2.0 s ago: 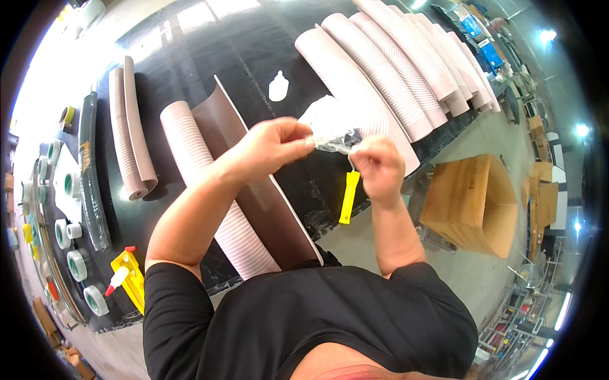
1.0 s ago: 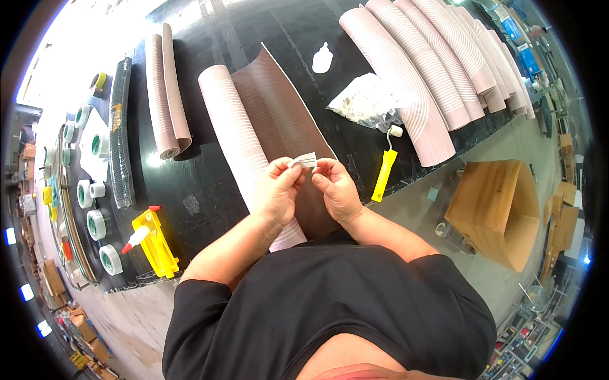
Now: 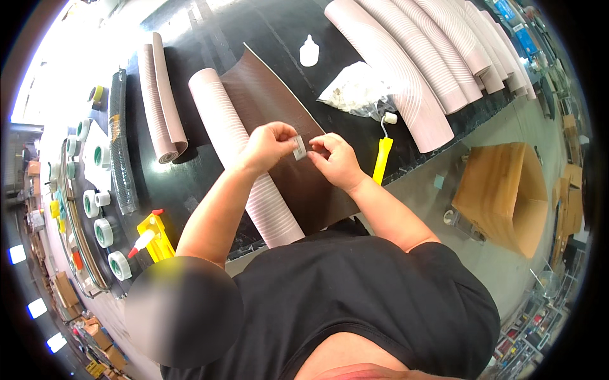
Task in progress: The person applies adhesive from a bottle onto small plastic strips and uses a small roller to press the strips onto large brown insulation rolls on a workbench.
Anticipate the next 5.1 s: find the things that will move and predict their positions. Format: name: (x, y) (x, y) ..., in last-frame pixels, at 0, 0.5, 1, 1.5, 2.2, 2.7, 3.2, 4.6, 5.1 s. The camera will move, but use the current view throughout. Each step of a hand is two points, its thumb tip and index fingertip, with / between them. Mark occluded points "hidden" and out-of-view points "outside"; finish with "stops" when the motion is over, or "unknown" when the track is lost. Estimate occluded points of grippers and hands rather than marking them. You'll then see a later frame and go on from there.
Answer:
yellow-handled small roller: (383, 152) (383, 152) (383, 152) (383, 152) (383, 152) (384, 149) (358, 170) (323, 152) (313, 138)
small white label strip: (299, 147) (304, 125) (305, 125) (305, 125) (305, 129) (306, 123) stops
left hand: (297, 144)/(295, 135) (303, 122)/(298, 117) (303, 123)/(297, 117) (300, 124)/(292, 115) (298, 121)/(301, 120) (296, 116)/(301, 111) (284, 101)/(299, 95) stops
right hand: (312, 156)/(313, 148) (320, 146)/(314, 136) (316, 147)/(309, 136) (315, 149)/(310, 137) (314, 148)/(310, 133) (365, 161)/(384, 139) (364, 192)/(372, 158) (332, 167)/(336, 140) (324, 151)/(328, 126)

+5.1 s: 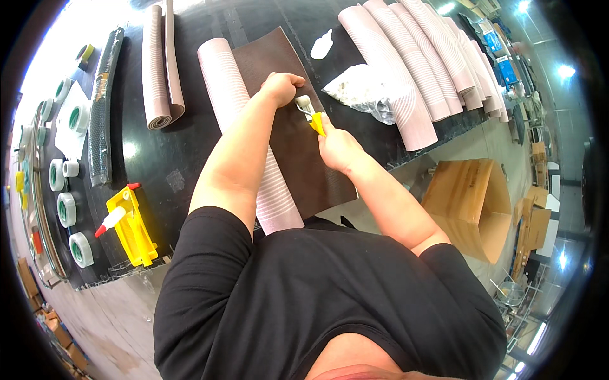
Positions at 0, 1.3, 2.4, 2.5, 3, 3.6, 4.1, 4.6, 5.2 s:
yellow-handled small roller: (317, 123) (328, 138) (322, 132) (325, 137) (327, 145) (323, 130) (328, 132) (350, 150) (298, 55)
pink ribbed roll with brown backing: (273, 133) (273, 133) (273, 133) (273, 133) (273, 133) (273, 133) (273, 133) (273, 133) (232, 53)
small white label strip: (308, 110) (308, 110) (308, 110) (308, 110) (308, 110) (308, 110) (308, 110) (308, 110) (259, 29)
left hand: (287, 88)/(300, 83) (289, 88)/(300, 83) (289, 87)/(301, 83) (289, 88)/(301, 83) (290, 88)/(302, 83) (291, 88)/(302, 83) (292, 88)/(301, 83) (272, 126)/(255, 99) (229, 76)/(194, 68)
right hand: (322, 138)/(328, 116) (332, 154)/(337, 132) (329, 151)/(332, 128) (330, 154)/(333, 131) (331, 161)/(335, 137) (327, 147)/(331, 125) (331, 151)/(336, 128) (341, 172)/(357, 147) (298, 80)/(303, 62)

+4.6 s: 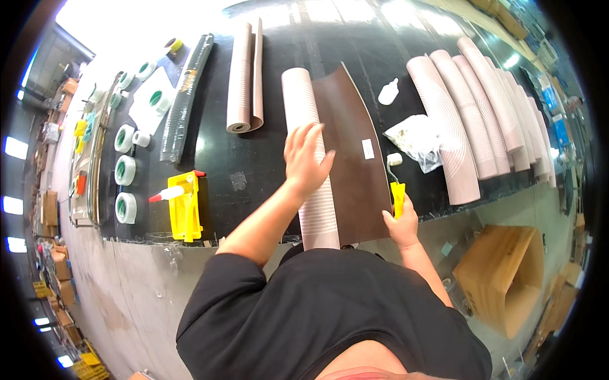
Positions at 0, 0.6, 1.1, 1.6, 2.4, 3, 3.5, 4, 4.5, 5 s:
yellow-handled small roller: (398, 193) (363, 97) (375, 166) (401, 166) (486, 189) (486, 231) (411, 171) (356, 170) (356, 221) (372, 222)
pink ribbed roll with brown backing: (331, 157) (309, 85) (292, 61) stops
pink ribbed roll with brown backing: (447, 125) (447, 125) (447, 125) (447, 125) (447, 129) (464, 150) (307, 205) (284, 255) (255, 221) (296, 204)
small white label strip: (367, 149) (334, 67) (313, 42) stops
left hand: (333, 156)/(322, 129) (303, 104)/(274, 90) (287, 85)/(266, 69) (328, 183)/(328, 161) (458, 157)/(431, 152) (443, 206)/(434, 178) (264, 271)/(268, 225) (193, 282)/(211, 264) (146, 196)/(154, 172) (219, 148)/(212, 145)
right hand: (386, 211)/(404, 191) (362, 120)/(368, 104) (372, 181)/(377, 170) (398, 178)/(407, 175) (474, 189)/(476, 183) (468, 237)/(472, 210) (382, 174)/(397, 140) (348, 190)/(346, 174) (342, 238)/(341, 219) (363, 239)/(367, 227)

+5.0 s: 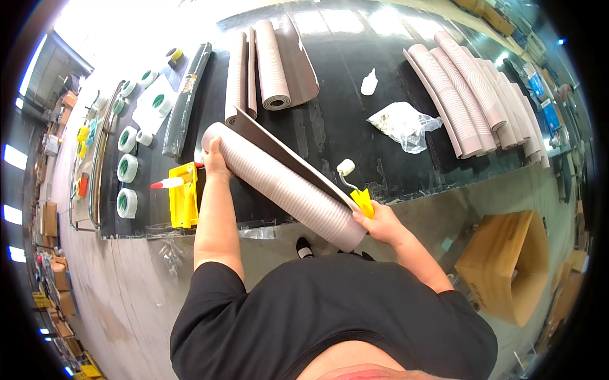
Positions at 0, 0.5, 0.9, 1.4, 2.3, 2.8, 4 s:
yellow-handled small roller: (362, 199) (370, 181) (374, 179) (380, 181) (379, 180) (376, 183) (445, 158)
pink ribbed roll with brown backing: (283, 64) (283, 64) (283, 64) (283, 64) (261, 52) (265, 54) (265, 54)
pink ribbed roll with brown backing: (287, 182) (290, 185) (297, 182) (298, 184) (303, 190) (292, 174) (310, 164)
thin pink ribbed roll: (241, 76) (241, 76) (241, 73) (217, 65) stops
left hand: (217, 137)/(210, 138) (213, 121)/(193, 122) (246, 98)/(225, 97) (226, 81)/(207, 80) (264, 76)/(239, 67) (270, 158)/(236, 155) (330, 185)/(337, 170)
right hand: (354, 215)/(358, 206) (362, 198)/(365, 194) (370, 197)/(372, 198) (377, 199)/(379, 199) (371, 197)/(374, 198) (363, 196)/(366, 196) (432, 174)/(446, 159)

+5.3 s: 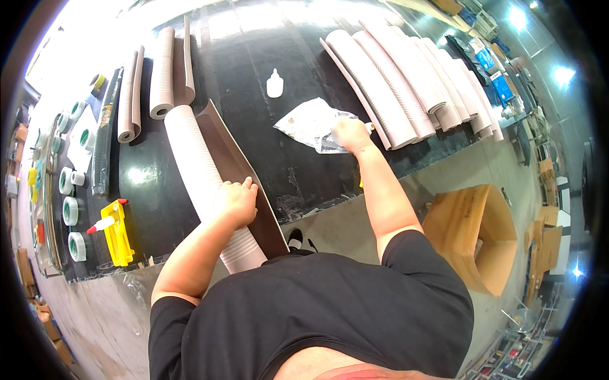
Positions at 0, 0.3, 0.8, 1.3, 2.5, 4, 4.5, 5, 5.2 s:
white glue bottle: (275, 85) (275, 85) (275, 85) (275, 85) (275, 85) (257, 187) (269, 156) (269, 166) (268, 167)
small white label strip: hidden (354, 134) (264, 182) (252, 177) (240, 184) (244, 147) stops
left hand: (253, 212)/(251, 189) (257, 208)/(253, 185) (263, 182)/(265, 169) (251, 182)/(247, 163) (243, 186)/(238, 185) (247, 142)/(247, 145) stops
right hand: (334, 128)/(337, 130) (345, 139)/(344, 138) (277, 184)/(265, 176) (254, 178)/(252, 177) (268, 171)/(272, 157) (263, 192)/(255, 184) (273, 159)/(266, 153) (259, 170)/(261, 166) (257, 172)/(259, 165)

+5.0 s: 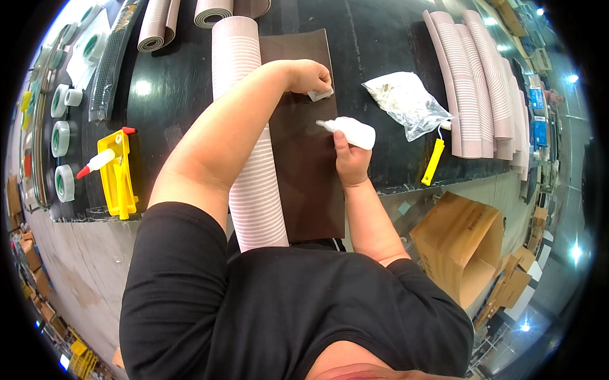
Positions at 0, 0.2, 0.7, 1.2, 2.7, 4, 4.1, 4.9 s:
white glue bottle: (352, 132) (352, 134) (351, 132) (351, 132) (353, 139) (355, 144) (355, 144) (353, 155)
right hand: (337, 132)/(336, 125) (333, 134)/(336, 125) (335, 131)/(337, 125) (336, 131)/(337, 125) (336, 138)/(336, 132) (337, 141)/(339, 136) (338, 142)/(339, 136) (335, 153)/(341, 147)

